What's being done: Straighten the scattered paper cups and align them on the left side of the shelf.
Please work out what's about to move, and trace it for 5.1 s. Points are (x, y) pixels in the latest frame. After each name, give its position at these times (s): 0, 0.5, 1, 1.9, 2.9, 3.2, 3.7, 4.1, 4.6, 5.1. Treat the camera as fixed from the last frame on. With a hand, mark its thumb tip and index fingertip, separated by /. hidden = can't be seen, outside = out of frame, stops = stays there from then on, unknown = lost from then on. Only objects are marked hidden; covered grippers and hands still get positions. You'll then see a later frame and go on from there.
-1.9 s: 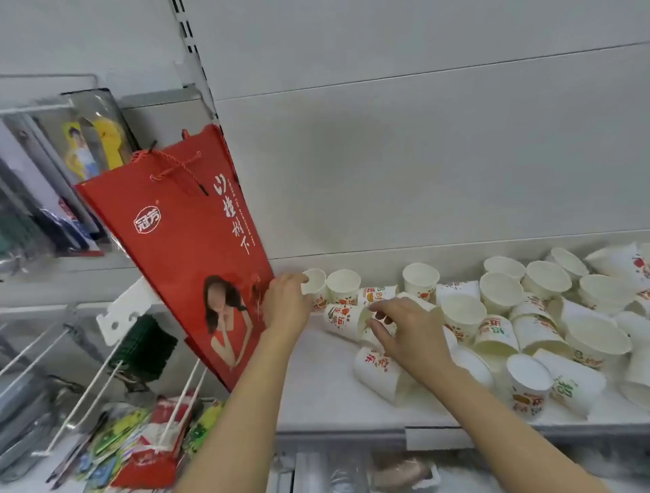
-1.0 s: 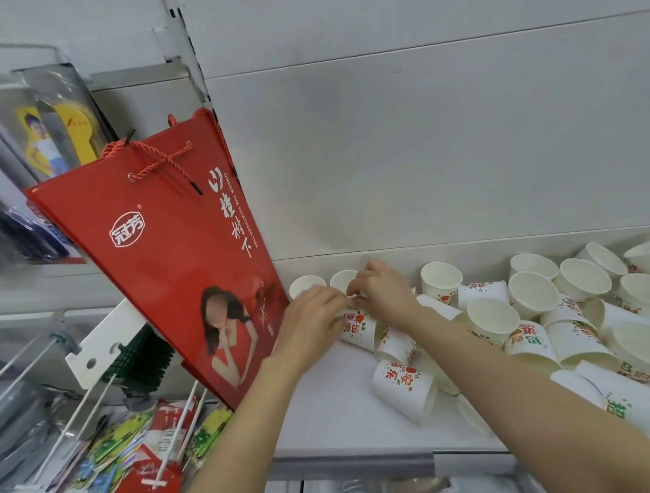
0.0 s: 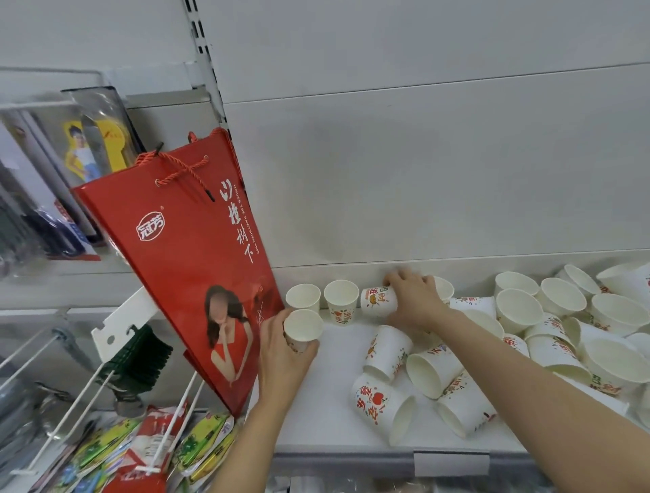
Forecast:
white printed paper cup: (378, 301) (376, 299) (390, 306) (390, 306) (390, 306) (390, 306) (390, 306) (390, 306) (390, 306) (396, 306)
white printed paper cup: (384, 407) (384, 407) (394, 404) (297, 366) stops
white printed paper cup: (387, 352) (387, 352) (387, 352) (360, 349) (344, 329) stops
white printed paper cup: (434, 370) (434, 370) (434, 370) (434, 370) (434, 370) (435, 357) (364, 371) (334, 382) (344, 384) (323, 380)
white printed paper cup: (466, 406) (466, 406) (466, 406) (466, 406) (466, 406) (479, 403) (477, 416) (400, 394) (394, 382) (394, 382)
left hand: (313, 341)/(294, 310) (340, 358)/(310, 313) (396, 438)/(409, 380) (317, 376)/(287, 343) (410, 355)/(404, 335) (451, 363)/(401, 348) (382, 391)/(372, 380) (331, 420)/(331, 419) (374, 387)/(367, 360) (379, 304)/(384, 305)
right hand: (383, 317)/(385, 287) (371, 313)/(368, 283) (376, 303)/(383, 277) (366, 343)/(366, 341) (453, 364)/(454, 353) (486, 383)/(488, 367) (462, 390)/(462, 381) (395, 394)/(393, 388) (415, 354)/(415, 346) (454, 289)/(444, 284)

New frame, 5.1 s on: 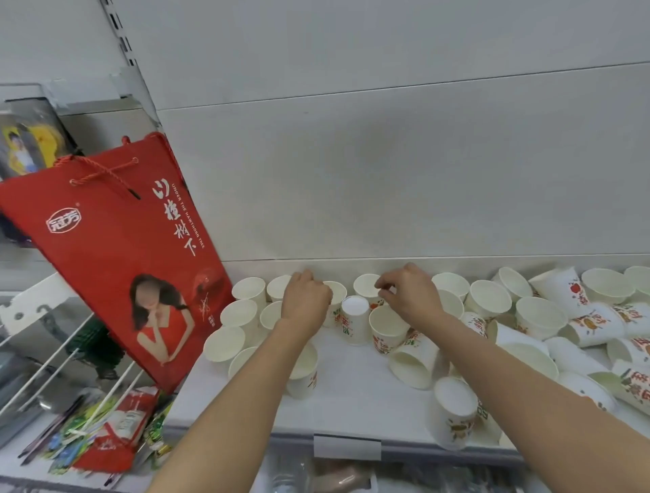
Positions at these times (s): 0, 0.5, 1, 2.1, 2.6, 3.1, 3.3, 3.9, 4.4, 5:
white printed paper cup: (333, 301) (324, 296) (315, 292) stops
white printed paper cup: (354, 319) (353, 316) (349, 321) (326, 295) (330, 321) (323, 322) (313, 318) stops
white printed paper cup: (369, 289) (364, 286) (360, 291) stops
white printed paper cup: (388, 328) (388, 328) (388, 328) (386, 334) (367, 327) (363, 330) (369, 326) stops
white printed paper cup: (448, 305) (448, 305) (448, 305) (448, 305) (448, 305) (448, 305) (439, 310) (446, 316) (442, 314) (437, 312)
left hand: (314, 299)/(320, 300) (350, 310)/(352, 285) (353, 325)/(358, 286) (340, 306)/(317, 268) (331, 329)/(328, 324) (337, 319)/(334, 306) (379, 301)/(382, 295) (408, 308)/(422, 305) (400, 308)/(409, 307) (395, 303)/(407, 292)
right hand: (383, 287)/(376, 282) (366, 291)/(365, 294) (377, 284)/(370, 279) (375, 311)/(375, 301) (371, 328)/(368, 326) (368, 329)/(371, 321) (433, 319)/(432, 315) (467, 325)/(464, 325) (460, 323)/(460, 319) (451, 317)/(450, 313)

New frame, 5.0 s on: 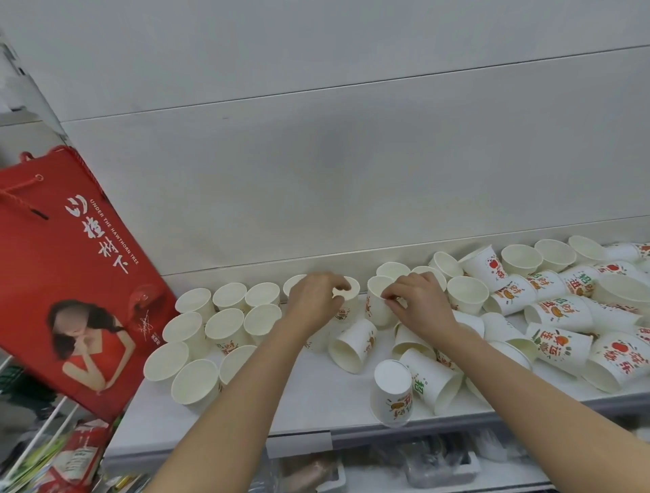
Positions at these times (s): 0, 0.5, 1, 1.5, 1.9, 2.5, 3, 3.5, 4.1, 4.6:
white printed paper cup: (352, 346) (340, 344) (306, 365) (300, 359) (295, 354) (288, 347) stops
white printed paper cup: (392, 392) (392, 392) (394, 391) (371, 332) (350, 356) (346, 365) (335, 340) stops
white printed paper cup: (431, 380) (431, 380) (431, 380) (431, 380) (421, 380) (421, 374) (400, 380) (337, 377) (358, 394) (358, 394)
white printed paper cup: (411, 343) (411, 343) (411, 343) (411, 343) (411, 343) (411, 343) (411, 343) (411, 343) (412, 345) (379, 330)
white printed paper cup: hidden hidden (415, 315) (415, 315) (415, 315) (415, 315) (415, 315) (415, 315) (415, 315) (408, 332)
white printed paper cup: (459, 341) (459, 341) (459, 341) (459, 341) (459, 341) (459, 341) (459, 341) (471, 345) (493, 352) (521, 360)
left hand: (338, 297)/(349, 285) (336, 319)/(345, 316) (293, 337)/(297, 337) (340, 331)/(343, 328) (349, 340)/(350, 342) (351, 356)/(351, 339) (416, 408)/(375, 364) (366, 385)/(307, 374) (392, 333)/(396, 328) (364, 303)/(365, 302)
right hand: (390, 303)/(389, 300) (382, 303)/(380, 298) (387, 402)/(364, 358) (375, 351)/(391, 326) (407, 377)/(425, 348) (429, 396)/(431, 351) (387, 408)/(390, 347) (430, 370)/(427, 345) (446, 325)/(436, 314) (407, 323)/(412, 317)

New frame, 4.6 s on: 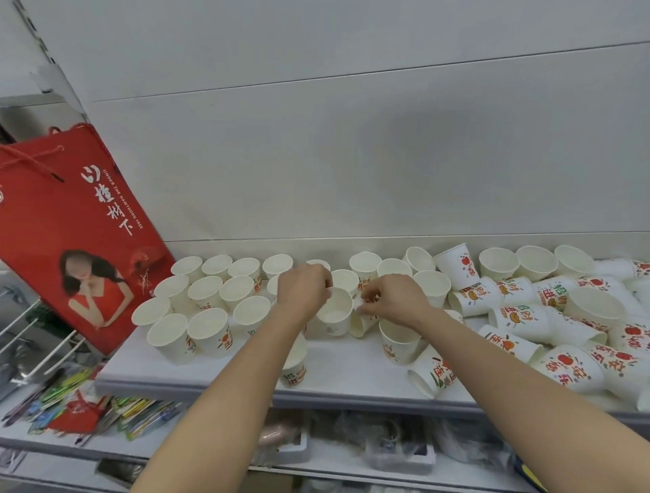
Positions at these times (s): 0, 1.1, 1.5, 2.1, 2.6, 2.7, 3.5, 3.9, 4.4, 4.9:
white printed paper cup: (292, 361) (287, 346) (275, 346) (259, 347) stops
white printed paper cup: (364, 317) (357, 278) (319, 349) (313, 345) (308, 342) stops
white printed paper cup: (400, 340) (400, 340) (400, 340) (400, 340) (368, 334) (360, 331) (369, 298) stops
white printed paper cup: (435, 370) (435, 370) (435, 370) (435, 370) (435, 370) (435, 370) (435, 370) (435, 370) (436, 356) (368, 353)
left hand: (325, 285)/(328, 285) (306, 356)/(304, 310) (287, 358)/(292, 311) (355, 320)/(360, 298) (365, 327)/(364, 329) (356, 326)/(355, 329) (369, 313)/(370, 304) (437, 374)/(409, 344) (455, 369)/(427, 327) (387, 371)/(367, 344)
right hand: (361, 308)/(369, 304) (346, 300)/(361, 259) (307, 370)/(326, 319) (379, 343)/(382, 331) (415, 315)/(412, 291) (405, 314)/(393, 291) (416, 306)/(418, 304) (421, 314)/(420, 301) (482, 342)/(461, 311) (465, 315)/(459, 315)

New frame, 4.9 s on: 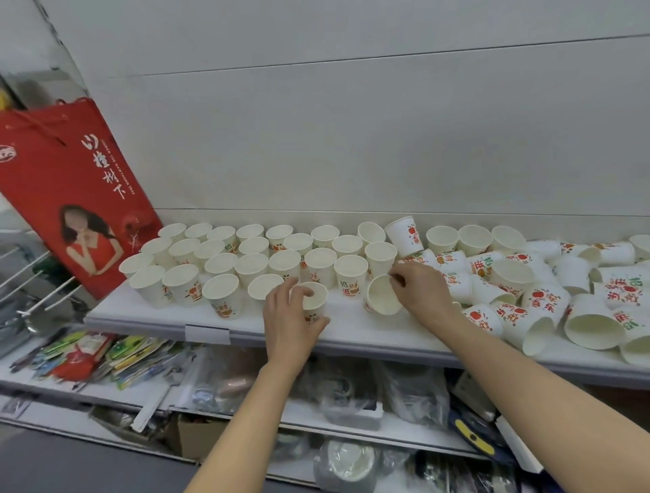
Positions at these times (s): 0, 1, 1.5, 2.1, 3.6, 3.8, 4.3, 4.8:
white printed paper cup: (311, 302) (297, 293) stops
white printed paper cup: (384, 295) (352, 268) (354, 266) (357, 264) hidden hidden hidden hidden
white printed paper cup: (482, 320) (482, 320) (433, 307) (384, 302) (374, 300) stops
white printed paper cup: (421, 261) (421, 261) (421, 261) (421, 261) (412, 266) (411, 260) (415, 253) (404, 261)
white printed paper cup: hidden (451, 261) (451, 261) (451, 261) hidden hidden hidden (433, 267)
left hand: (325, 318)/(310, 294) (362, 275)/(356, 264) (411, 223)/(406, 215) (386, 300)/(384, 299) (405, 236)/(406, 233) (401, 237)/(399, 238) (418, 270)/(423, 245) (409, 261)/(400, 258)
right hand: (393, 273)/(391, 275) (399, 279)/(401, 281) (425, 323)/(436, 284) (424, 301)/(429, 271) (421, 254)/(427, 255) (419, 254)/(424, 255) (418, 249)/(419, 249) (436, 268)/(439, 241)

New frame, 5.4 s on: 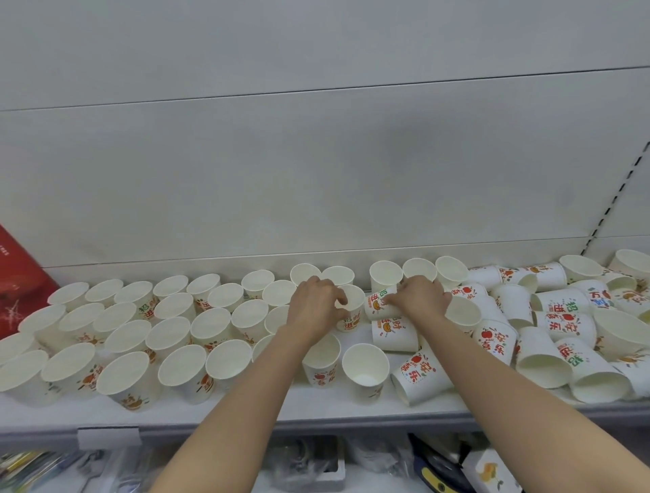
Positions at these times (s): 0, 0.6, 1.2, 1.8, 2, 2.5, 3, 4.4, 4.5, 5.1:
white printed paper cup: (366, 370) (366, 370) (364, 378) (313, 367) (313, 367) (313, 367) hidden hidden hidden hidden
white printed paper cup: (382, 304) (380, 293) (349, 325) (348, 332) (348, 332) (348, 332) (348, 332) hidden hidden hidden
white printed paper cup: (385, 274) (385, 274) (385, 274) (385, 274) (385, 274) (385, 274) (372, 285) (377, 275) stops
white printed paper cup: (419, 269) (419, 269) (419, 269) (419, 269) (419, 269) (419, 269) (419, 273) (410, 279) stops
white printed paper cup: hidden hidden hidden hidden hidden (393, 334) (393, 334) (404, 306) (403, 304) (393, 309)
left hand: (349, 307)/(346, 296) (324, 359)/(319, 353) (357, 403)/(352, 394) (308, 284)/(291, 278) (309, 277)/(293, 268) (344, 281)/(341, 269) (366, 281)/(364, 285) (411, 314)/(391, 282) (412, 308)/(387, 284) (461, 380)/(433, 329)
right hand: (386, 294)/(400, 295) (378, 308)/(379, 304) (352, 337)/(347, 338) (342, 312)/(338, 295) (343, 310)/(341, 294) (403, 311)/(403, 295) (422, 279)/(418, 274) (443, 294)/(459, 285) (439, 296)/(458, 289) (438, 289)/(441, 292)

